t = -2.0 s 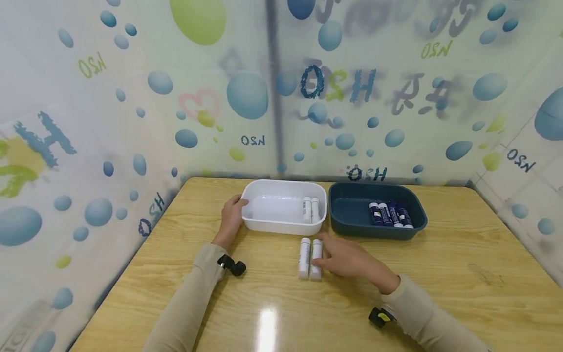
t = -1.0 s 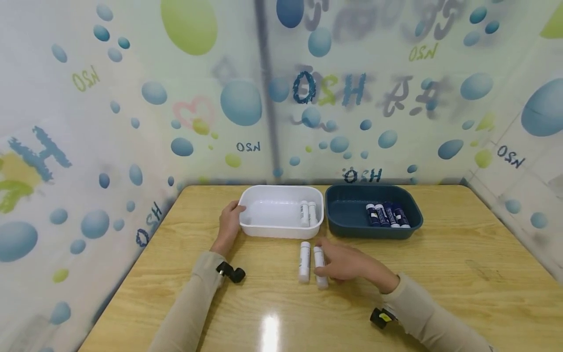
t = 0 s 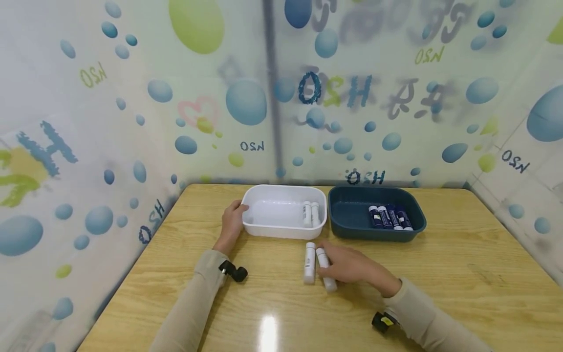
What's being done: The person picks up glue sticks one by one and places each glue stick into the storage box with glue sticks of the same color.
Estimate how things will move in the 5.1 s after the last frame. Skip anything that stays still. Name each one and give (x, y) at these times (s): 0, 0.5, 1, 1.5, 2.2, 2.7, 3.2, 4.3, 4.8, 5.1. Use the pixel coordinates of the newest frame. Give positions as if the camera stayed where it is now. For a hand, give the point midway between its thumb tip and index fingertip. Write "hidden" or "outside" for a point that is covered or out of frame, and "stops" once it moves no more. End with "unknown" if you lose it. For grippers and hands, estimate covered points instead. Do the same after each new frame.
white glue stick: (325, 269) (328, 264) (330, 259) (330, 257) (329, 258) (329, 260) (327, 264) (323, 271) (323, 266) (320, 255)
right hand: (312, 262) (316, 256) (319, 250) (319, 248) (317, 250) (317, 252) (315, 257) (310, 265) (310, 257) (308, 247)

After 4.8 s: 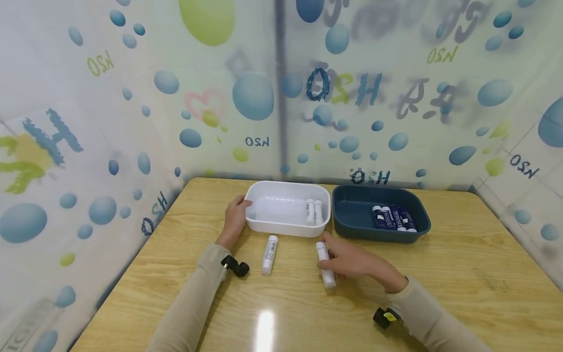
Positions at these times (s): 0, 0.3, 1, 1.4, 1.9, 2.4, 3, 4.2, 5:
white glue stick: (325, 265) (323, 254) (312, 214) (311, 198) (310, 187) (301, 194) (296, 207) (298, 215) (300, 213)
right hand: (313, 256) (311, 245) (301, 206) (302, 191) (302, 177) (293, 186) (289, 196) (293, 207) (291, 193)

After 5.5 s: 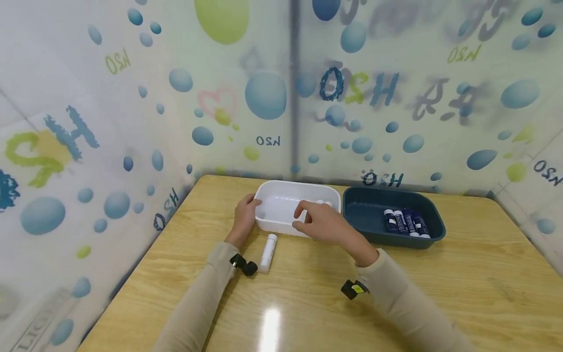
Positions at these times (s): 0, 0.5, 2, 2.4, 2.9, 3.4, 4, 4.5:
white glue stick: (268, 253) (268, 253) (268, 253) (268, 253) (268, 253) (268, 254) (272, 258) (281, 261)
right hand: (290, 223) (281, 238) (274, 252) (273, 255) (272, 251) (262, 250) (269, 259) (278, 257)

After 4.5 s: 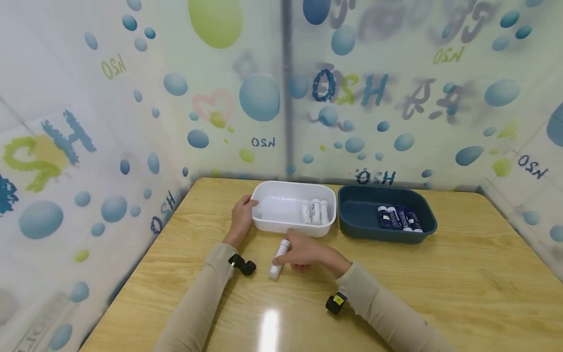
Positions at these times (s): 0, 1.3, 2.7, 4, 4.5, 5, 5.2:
white glue stick: (279, 259) (276, 246) (312, 188) (296, 200) (296, 205) (296, 213) (296, 214)
right hand: (275, 256) (267, 240) (304, 181) (287, 194) (287, 200) (288, 206) (290, 209)

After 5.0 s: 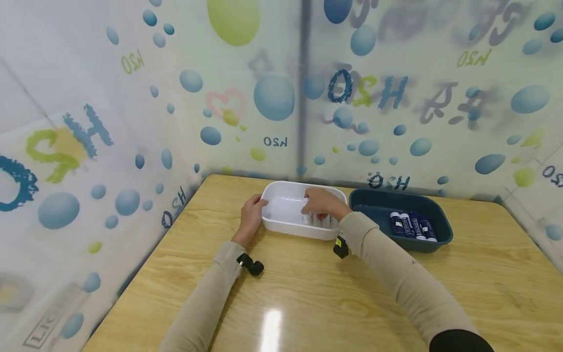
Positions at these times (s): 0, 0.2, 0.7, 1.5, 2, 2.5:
right hand: (299, 207) (300, 210) (309, 197) (328, 216) (359, 238) (393, 222)

